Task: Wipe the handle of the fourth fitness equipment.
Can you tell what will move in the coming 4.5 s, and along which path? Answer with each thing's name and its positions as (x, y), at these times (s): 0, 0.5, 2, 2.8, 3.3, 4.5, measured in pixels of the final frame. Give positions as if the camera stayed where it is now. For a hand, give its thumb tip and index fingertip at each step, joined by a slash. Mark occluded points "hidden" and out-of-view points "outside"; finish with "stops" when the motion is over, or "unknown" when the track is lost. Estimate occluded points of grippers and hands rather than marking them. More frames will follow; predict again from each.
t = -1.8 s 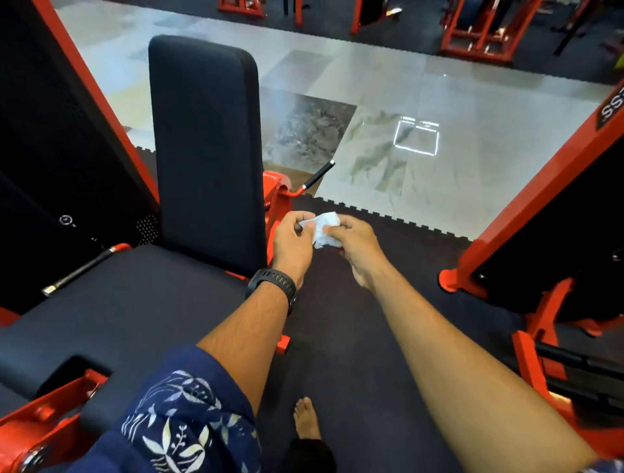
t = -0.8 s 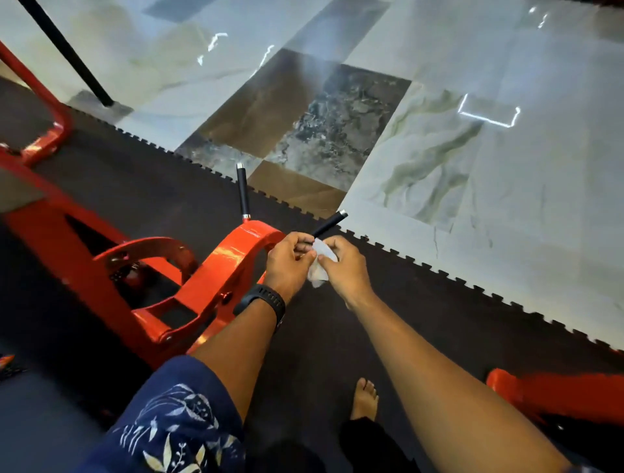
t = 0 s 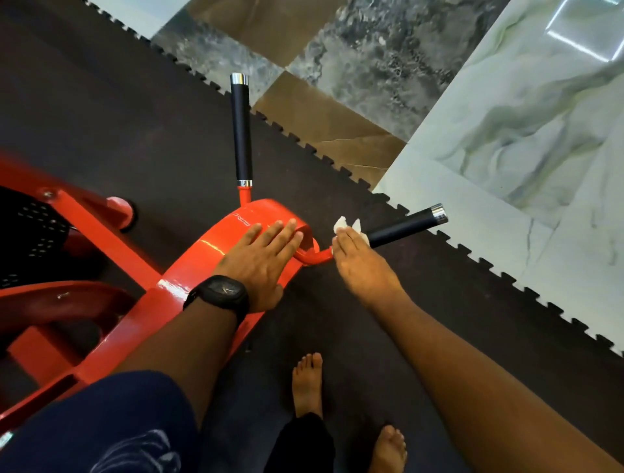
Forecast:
white cleaning wipe: (349, 230) (361, 228) (394, 211) (404, 229) (408, 210) (408, 217)
left hand: (285, 282)/(300, 228) (287, 270)/(301, 225) (285, 269)/(298, 233) (277, 280)/(288, 248) stops
right hand: (350, 258)/(333, 225) (368, 246)/(356, 227) (397, 244)/(387, 218) (405, 227)/(417, 221) (406, 255)/(407, 210) (397, 235)/(411, 219)

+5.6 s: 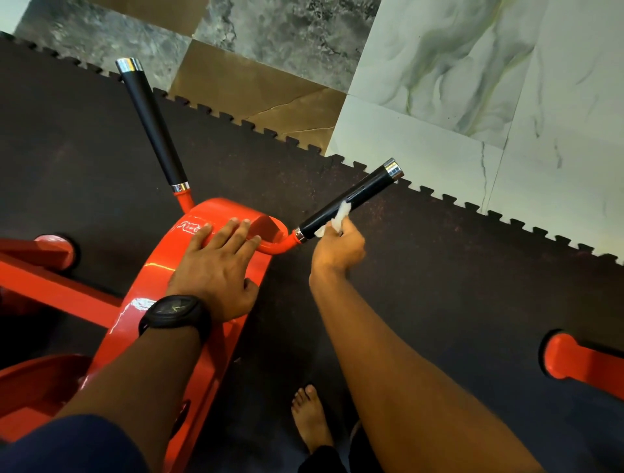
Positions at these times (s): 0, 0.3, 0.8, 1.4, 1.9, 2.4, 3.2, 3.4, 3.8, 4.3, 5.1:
white cleaning wipe: (337, 217) (315, 221) (335, 196) (345, 190) (330, 189) (341, 185) (360, 179) (374, 189) (344, 218) (330, 228) (327, 206)
left hand: (245, 288)/(247, 246) (245, 286)/(247, 243) (246, 285)/(247, 243) (246, 283)/(248, 244) (248, 285)/(250, 242) (250, 283)/(253, 239) (246, 287)/(249, 245) (250, 283)/(253, 237) stops
right hand: (332, 225)/(338, 215) (323, 242)/(322, 218) (358, 231)/(338, 191) (368, 205)/(350, 170) (338, 217)/(331, 199) (333, 206)/(333, 189) (382, 206)/(371, 167) (371, 197)/(380, 176) (352, 214)/(354, 206) (323, 231)/(326, 223) (342, 232)/(338, 202)

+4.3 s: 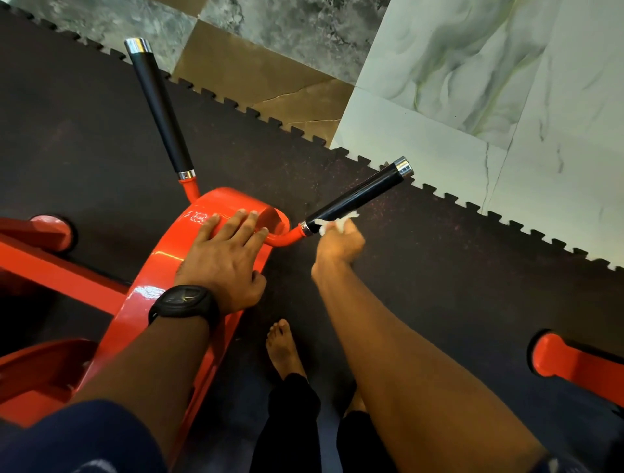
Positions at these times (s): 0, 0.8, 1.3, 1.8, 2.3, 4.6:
white cleaning wipe: (336, 222) (335, 200) (362, 180) (315, 200) (239, 192) (144, 81)
left hand: (260, 271)/(263, 224) (259, 271)/(263, 225) (259, 270)/(262, 225) (255, 264)/(245, 218) (237, 230)/(216, 202) (233, 205)/(187, 203)
right hand: (329, 225)/(332, 217) (348, 227)/(346, 197) (383, 203)/(383, 177) (320, 216)/(314, 184) (240, 179)/(237, 173) (160, 82)/(139, 66)

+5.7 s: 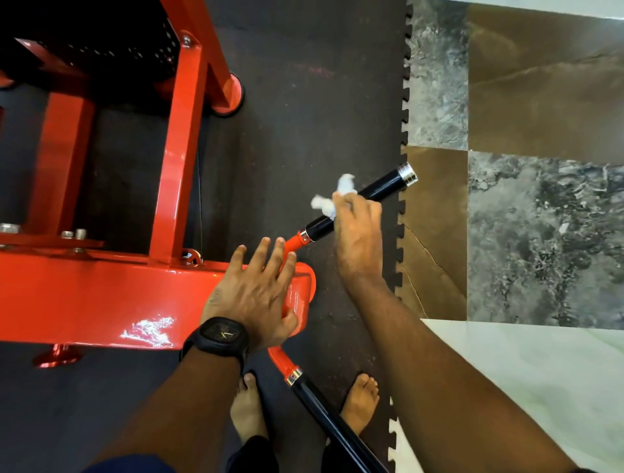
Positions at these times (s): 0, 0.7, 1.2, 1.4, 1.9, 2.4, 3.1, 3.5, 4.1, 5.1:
white cleaning wipe: (333, 197) (301, 225) (321, 207) (309, 212) hidden hidden (369, 176) (365, 198) (382, 204) (318, 223)
left hand: (290, 310)/(282, 255) (291, 308)/(283, 254) (291, 305)/(288, 249) (293, 303)/(289, 247) (295, 304)/(289, 246) (294, 306)/(289, 246) (292, 306)/(286, 250) (295, 306)/(290, 244) (290, 311)/(282, 254) (295, 307)/(290, 245)
right hand: (343, 216)/(342, 194) (306, 244)/(302, 226) (343, 209)/(331, 196) (319, 230)/(312, 214) (327, 214)/(323, 199) (350, 217)/(344, 195) (377, 211)/(367, 174) (357, 208)/(367, 200) (383, 208)/(374, 200) (327, 237)/(324, 227)

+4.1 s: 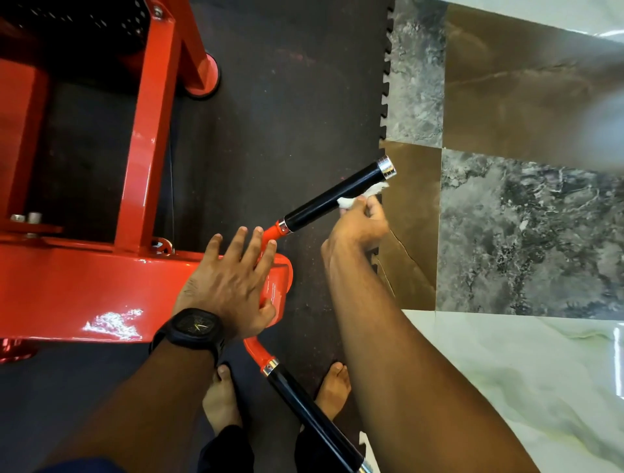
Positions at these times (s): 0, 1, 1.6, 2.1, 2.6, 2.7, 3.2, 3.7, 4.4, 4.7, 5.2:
white cleaning wipe: (361, 196) (297, 213) (306, 200) (335, 193) (367, 186) (355, 197) (354, 197) (315, 218) (301, 228) (309, 195) (299, 200)
left hand: (267, 302)/(260, 244) (272, 297)/(268, 235) (272, 297)/(268, 235) (271, 298)/(265, 238) (275, 296)/(271, 233) (276, 297)/(272, 234) (272, 300)/(268, 239) (277, 296)/(274, 233) stops
right hand: (362, 200)/(354, 191) (306, 227)/(304, 217) (312, 198)/(310, 189) (339, 196)/(337, 183) (361, 193)/(373, 179) (351, 196)/(363, 190) (366, 200)/(356, 188) (332, 213)/(332, 200) (307, 222)/(314, 212) (306, 215)/(312, 198) (311, 217)/(304, 194)

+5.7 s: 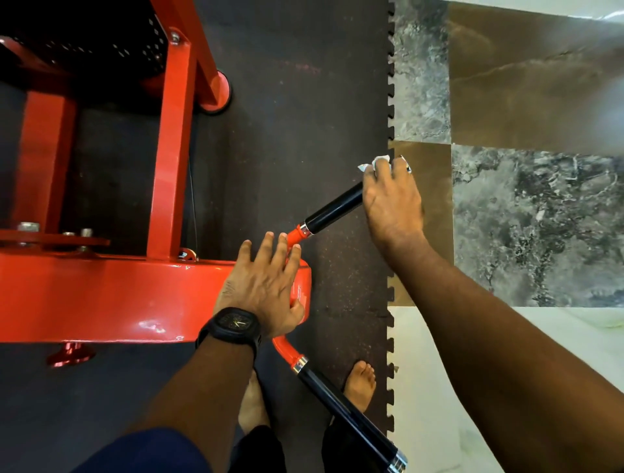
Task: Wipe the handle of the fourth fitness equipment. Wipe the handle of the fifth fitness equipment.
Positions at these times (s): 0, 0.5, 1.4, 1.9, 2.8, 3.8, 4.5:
white cleaning wipe: (375, 163) (291, 171) hidden hidden hidden hidden hidden
left hand: (301, 296)/(294, 239) (290, 209)/(289, 177) unknown
right hand: (381, 190)/(378, 167) (308, 191)/(298, 159) unknown

